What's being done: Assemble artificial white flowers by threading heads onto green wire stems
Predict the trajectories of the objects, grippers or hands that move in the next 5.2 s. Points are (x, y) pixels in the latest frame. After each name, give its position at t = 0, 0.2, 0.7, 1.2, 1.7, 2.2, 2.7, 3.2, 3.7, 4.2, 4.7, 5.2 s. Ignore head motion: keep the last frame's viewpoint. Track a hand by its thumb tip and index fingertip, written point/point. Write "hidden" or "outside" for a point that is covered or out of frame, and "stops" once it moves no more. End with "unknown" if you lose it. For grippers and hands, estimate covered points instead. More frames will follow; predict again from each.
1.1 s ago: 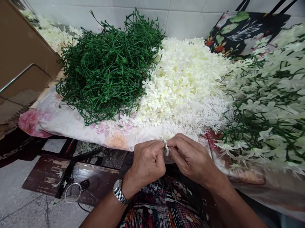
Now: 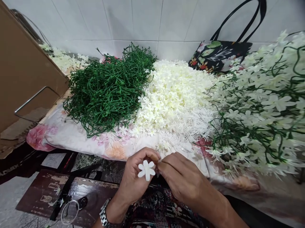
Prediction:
green wire stem with white flower: (149, 169) (147, 172) (162, 147) (144, 147) (133, 148) (136, 146) (149, 161) (145, 164) (145, 162) (138, 158) (139, 160) (140, 159)
white flower head: hidden hidden hidden (157, 146) (150, 145) (154, 143) (159, 148) (160, 152) (161, 153) (159, 154) (160, 155) (166, 154)
left hand: (158, 165)/(158, 164) (158, 166)/(161, 168) (152, 151)/(164, 146) (149, 146)/(150, 149) (145, 146)/(144, 148) (149, 143)/(148, 145) (153, 149)/(158, 154) (154, 153)/(157, 158) (157, 154)/(161, 152) (156, 152)/(157, 152) (156, 153)/(156, 156) (154, 150)/(158, 155)
right hand: (164, 168)/(157, 170) (163, 169)/(155, 166) (180, 149)/(176, 153) (171, 152)/(165, 155) (167, 143)/(159, 147) (168, 145)/(164, 149) (165, 149)/(162, 155) (166, 153)/(163, 159) (167, 153)/(163, 157) (166, 155)/(161, 156) (160, 162)/(160, 146) (171, 152)/(170, 157)

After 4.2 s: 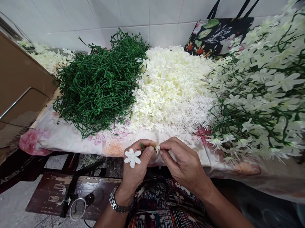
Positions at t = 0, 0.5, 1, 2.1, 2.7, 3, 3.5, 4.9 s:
green wire stem with white flower: (135, 155) (137, 157) (138, 156) (159, 166) (161, 164) (162, 163) (152, 161) hidden
white flower head: (157, 149) (158, 150) (165, 149) (164, 152) (162, 149) (162, 149) (162, 150) hidden
left hand: (154, 147)/(155, 147) (154, 148)/(154, 152) (151, 146)/(156, 150) (154, 166)/(153, 166) (157, 164)/(156, 165) (158, 162)/(157, 166) (157, 152)/(161, 161) (152, 143)/(161, 133)
right hand: (165, 149)/(159, 151) (159, 157)/(158, 141) (169, 146)/(168, 151) (171, 150)/(168, 157) (168, 148)/(167, 157) (167, 148)/(166, 157) (170, 153)/(166, 149) unknown

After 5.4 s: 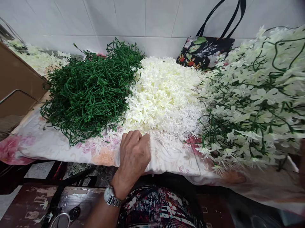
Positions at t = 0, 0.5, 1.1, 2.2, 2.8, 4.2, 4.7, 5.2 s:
white flower head: hidden hidden (138, 152) (141, 154) (143, 157) (146, 162) (158, 150) (156, 151)
left hand: (141, 140)/(148, 145) (138, 152)/(145, 149) (136, 151)/(139, 147) (141, 154)/(140, 155) (141, 156)/(142, 158) (143, 159)/(145, 165) (97, 134)/(106, 134) (110, 124)/(115, 126)

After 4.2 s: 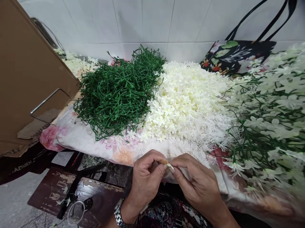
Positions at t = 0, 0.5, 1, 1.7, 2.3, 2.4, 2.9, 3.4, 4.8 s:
white flower head: (170, 167) (182, 156) (180, 156) (183, 156) (182, 156) (183, 156) (183, 156) (189, 162) (185, 169)
green wire stem: hidden hidden hidden (141, 139) (158, 152) (159, 151) (164, 148) (185, 162) (173, 170)
left hand: (166, 163)/(169, 169) (121, 132)/(129, 132) (132, 123)/(136, 126) (144, 155)/(150, 148) (145, 160)/(155, 155) (151, 155)/(157, 159) (155, 156)/(160, 165) (171, 171)/(175, 169) (172, 171)/(177, 176)
right hand: (173, 166)/(170, 166) (186, 158)/(183, 159) (187, 159)/(184, 159) (187, 158)/(184, 158) (187, 157)/(185, 159) (186, 157)/(184, 158) (188, 157)/(185, 159) (192, 162)/(191, 165) (192, 173)/(189, 174)

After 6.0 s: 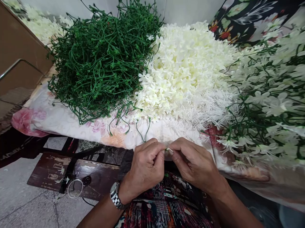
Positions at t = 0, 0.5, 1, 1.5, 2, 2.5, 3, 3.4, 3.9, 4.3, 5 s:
white flower head: (169, 150) (168, 150) (169, 150) (157, 144) (152, 168) (134, 155) (141, 153) (147, 150) (155, 147) (173, 172) (159, 171)
green wire stem: (165, 150) (165, 150) (164, 150) (153, 157) (160, 163) (148, 147) (151, 125) (151, 127) (160, 140) (165, 161) (166, 154)
white flower head: hidden hidden hidden hidden hidden hidden hidden hidden (171, 137) (175, 140) (175, 152)
left hand: (159, 149)/(168, 156) (158, 150)/(167, 158) (159, 150)/(166, 156) (152, 145)/(154, 146) (167, 165)/(172, 168) (144, 144)/(151, 146) (140, 131)/(153, 125) (142, 131)/(153, 127) (160, 136)/(164, 142) (166, 155)/(170, 145) (165, 155)/(173, 159)
right hand: (173, 151)/(169, 154) (172, 150)/(167, 155) (175, 151)/(170, 148) (165, 171)/(157, 174) (172, 169)/(161, 166) (186, 139)/(181, 140) (184, 141)/(179, 137) (184, 141)/(179, 144) (190, 144)/(185, 145) (188, 145)/(183, 137) (177, 152)/(171, 149)

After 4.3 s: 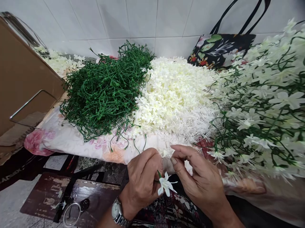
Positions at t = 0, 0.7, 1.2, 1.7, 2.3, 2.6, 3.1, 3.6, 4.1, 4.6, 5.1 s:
white flower head: (166, 184) (154, 183) (144, 177) (144, 178) (145, 179) (148, 182) (138, 171) (140, 166) (139, 163) (154, 180) (143, 174)
green wire stem: (160, 174) (160, 167) (149, 163) (151, 165) (151, 167) (155, 170) (147, 166) (149, 161) (149, 159) (155, 168) (151, 165)
white flower head: (167, 153) (168, 164) (168, 162) (165, 164) (165, 168) (166, 168) (158, 164) (158, 160) (158, 157) (161, 162) (160, 165)
left hand: (160, 168)/(163, 158) (159, 168)/(166, 172) (153, 164)/(159, 168) (159, 165)/(161, 167) (158, 166)/(162, 170) (164, 170)/(163, 175) (149, 165)/(150, 172) (150, 160)/(151, 167) (150, 158)/(152, 163) (155, 167)/(161, 171) (156, 162)/(159, 166)
right hand: (178, 158)/(173, 150) (169, 165)/(164, 162) (169, 163)/(172, 172) (165, 166)/(161, 168) (167, 166)/(166, 174) (170, 163)/(168, 172) (164, 144)/(159, 142) (185, 153)/(178, 152) (175, 159)/(172, 163) (168, 161)/(164, 167) (166, 168)/(163, 173)

